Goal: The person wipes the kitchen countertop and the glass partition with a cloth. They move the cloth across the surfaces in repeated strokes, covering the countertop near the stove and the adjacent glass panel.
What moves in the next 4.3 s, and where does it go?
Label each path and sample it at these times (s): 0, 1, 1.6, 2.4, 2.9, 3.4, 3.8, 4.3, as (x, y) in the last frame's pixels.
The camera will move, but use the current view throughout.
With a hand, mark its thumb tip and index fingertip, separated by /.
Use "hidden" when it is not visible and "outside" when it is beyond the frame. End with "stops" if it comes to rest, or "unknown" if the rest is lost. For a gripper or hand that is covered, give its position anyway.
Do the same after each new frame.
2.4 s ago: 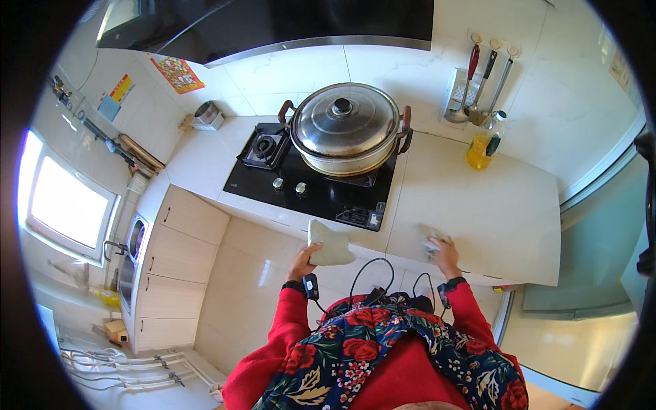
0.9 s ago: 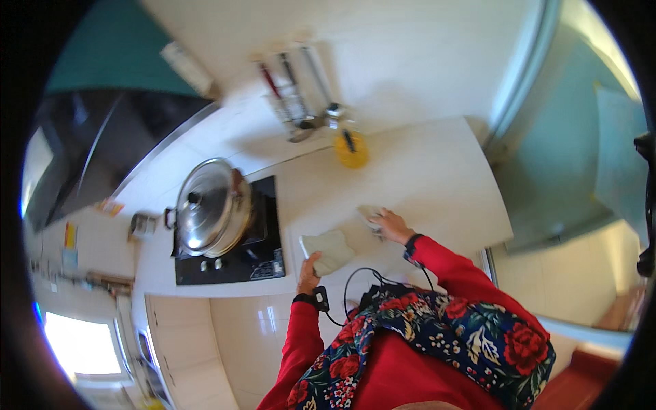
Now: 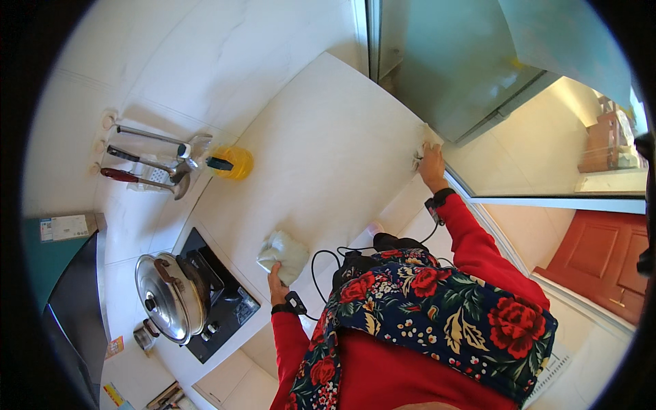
thin off-white rag: (424, 149) (344, 122) (356, 129) (335, 70) (262, 141) (346, 66) (347, 81) (289, 195)
right hand: (424, 158)/(425, 144) (356, 124)/(351, 120) (365, 132)/(361, 125) (331, 74)/(336, 69) (267, 144)/(261, 139) (348, 68)/(352, 67) (349, 87)/(348, 81) (301, 197)/(290, 194)

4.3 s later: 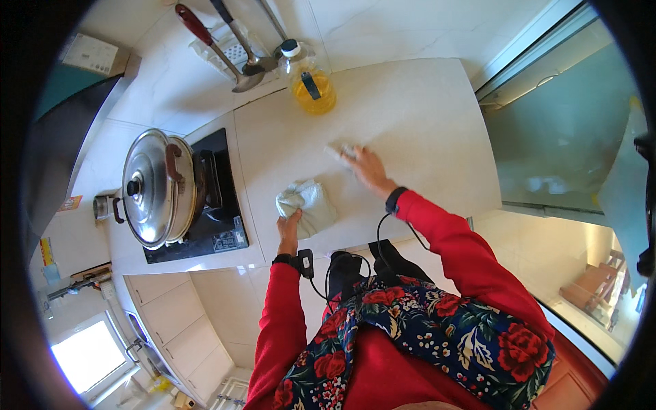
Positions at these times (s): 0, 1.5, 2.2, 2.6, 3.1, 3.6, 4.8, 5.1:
folded pale green cloth: (306, 207) (231, 303) (235, 301) (245, 312) (253, 318) (257, 318) (255, 316) (262, 324)
thin off-white rag: (343, 155) (274, 240) (256, 225) (234, 207) (209, 213) (205, 235) (228, 156) (230, 122)
left hand: (299, 211)/(295, 207) (226, 313)/(228, 303) (230, 312)/(232, 302) (241, 320)/(243, 313) (250, 327)/(252, 320) (254, 326)/(257, 319) (250, 322)/(257, 320) (255, 329)/(263, 326)
right hand: (354, 165)/(345, 154) (280, 234)/(270, 231) (262, 228)/(253, 222) (239, 213)/(237, 207) (210, 215)/(207, 210) (214, 236)/(211, 235) (233, 161)/(229, 157) (236, 127)/(235, 122)

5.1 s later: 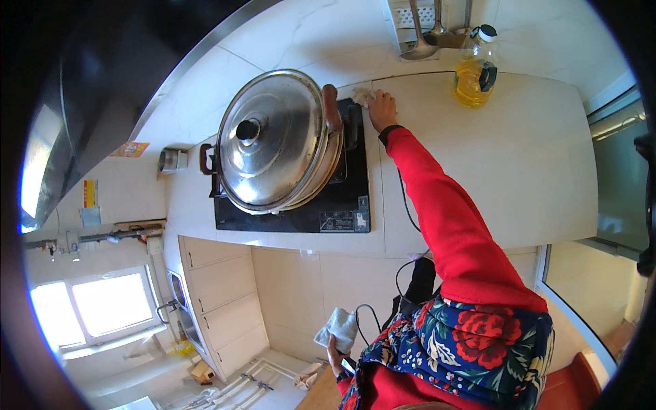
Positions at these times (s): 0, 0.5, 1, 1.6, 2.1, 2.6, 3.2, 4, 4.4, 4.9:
folded pale green cloth: (338, 330) (344, 327) (349, 270) (387, 229) stops
thin off-white rag: (365, 97) (427, 83) (395, 97) (397, 84) (383, 85) (383, 87) (383, 86) (368, 92) (397, 83) (372, 68)
left hand: (329, 334)/(338, 333) (337, 331)/(344, 330) (343, 279)/(342, 270) (376, 232)/(366, 233) (377, 232)/(367, 233) (377, 233)/(369, 234) (376, 232)/(369, 233) (377, 231)/(370, 232) stops
right hand: (372, 105)/(371, 100) (428, 88)/(431, 84) (398, 102)/(398, 94) (399, 77)/(411, 75) (381, 79)/(397, 78) (384, 79)/(398, 77) (384, 79)/(399, 77) (368, 81)/(377, 86) (404, 75)/(408, 77) (378, 69)/(382, 64)

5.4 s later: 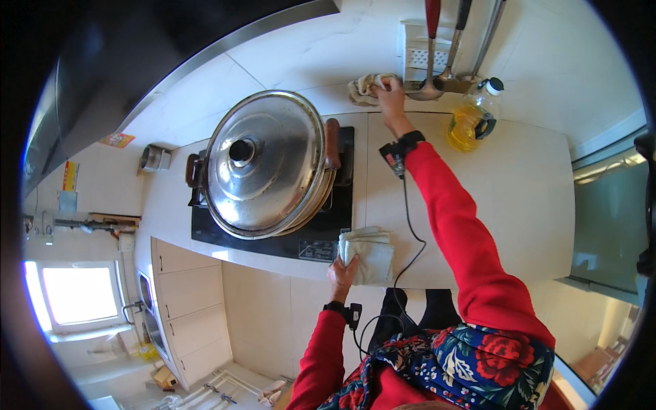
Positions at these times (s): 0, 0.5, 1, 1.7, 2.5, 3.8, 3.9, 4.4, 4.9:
folded pale green cloth: (367, 256) (366, 256) (366, 256) (367, 255) (366, 254) (364, 252) (364, 252) (346, 281) (303, 296)
thin off-white rag: (369, 89) (367, 24) (367, 44) (364, 25) (341, 42) (374, 153) (370, 157) (389, 252) (463, 214)
left hand: (356, 257)/(347, 255) (356, 256)/(348, 253) (356, 256)/(347, 256) (357, 256)/(348, 253) (357, 255)/(348, 254) (355, 254)/(345, 252) (355, 253)/(345, 252) (335, 285)/(334, 279) (290, 299)/(294, 293)
right hand: (372, 84)/(376, 81) (374, 27)/(386, 13) (374, 52)/(378, 40) (364, 39)/(369, 25) (354, 51)/(349, 44) (381, 166)/(376, 149) (378, 172)/(368, 157) (408, 255)/(399, 249) (460, 225)/(461, 217)

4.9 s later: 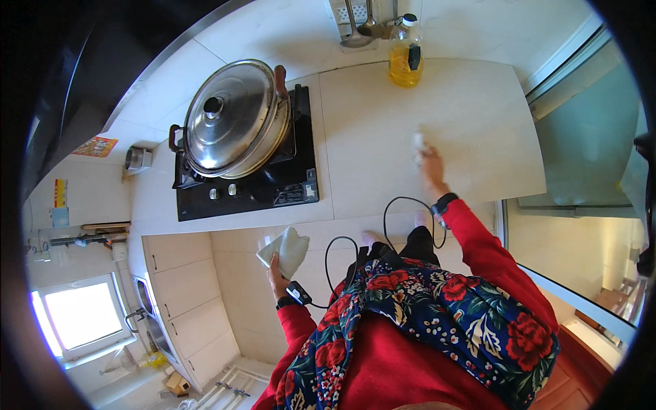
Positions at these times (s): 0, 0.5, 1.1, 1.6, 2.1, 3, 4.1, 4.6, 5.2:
folded pale green cloth: (285, 251) (289, 235) (335, 200) (357, 192) (353, 191) (351, 185) stops
thin off-white rag: (420, 147) (340, 208) (486, 173) (444, 190) (536, 187) (519, 197) (497, 184) (496, 151) (479, 159)
left hand: (272, 254)/(277, 250) (276, 237)/(277, 232) (327, 206)/(328, 200) (348, 197)/(347, 186) (349, 194)/(346, 194) (344, 188)/(341, 196) (355, 191)/(355, 188) (351, 188)/(353, 187) (349, 185)/(351, 188)
right hand: (420, 157)/(419, 150) (356, 215)/(345, 211) (485, 185)/(485, 176) (449, 197)/(449, 190) (536, 195)/(538, 187) (511, 202)/(520, 192) (503, 188)/(500, 182) (509, 166)/(505, 162) (476, 171)/(482, 158)

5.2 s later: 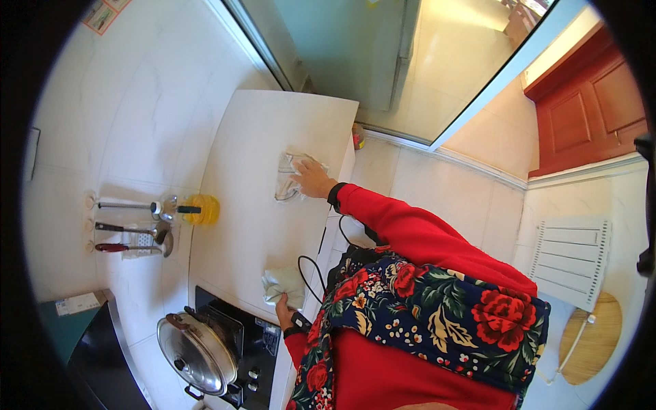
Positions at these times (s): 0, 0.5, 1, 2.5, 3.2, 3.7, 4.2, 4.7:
folded pale green cloth: (284, 287) (286, 284) (284, 283) (305, 168) outside hidden hidden hidden
thin off-white rag: (295, 175) (305, 184) (316, 200) (298, 128) stops
left hand: (282, 292)/(286, 290) (284, 291)/(286, 287) (285, 289)/(287, 284) (297, 170)/(293, 167) (345, 108)/(346, 106) (304, 140)/(307, 138) (293, 140)/(295, 138) (297, 147)/(299, 146)
right hand: (302, 186)/(292, 176) (312, 199)/(309, 196) (320, 206)/(312, 203) (333, 120)/(324, 126) (467, 3)/outside unknown

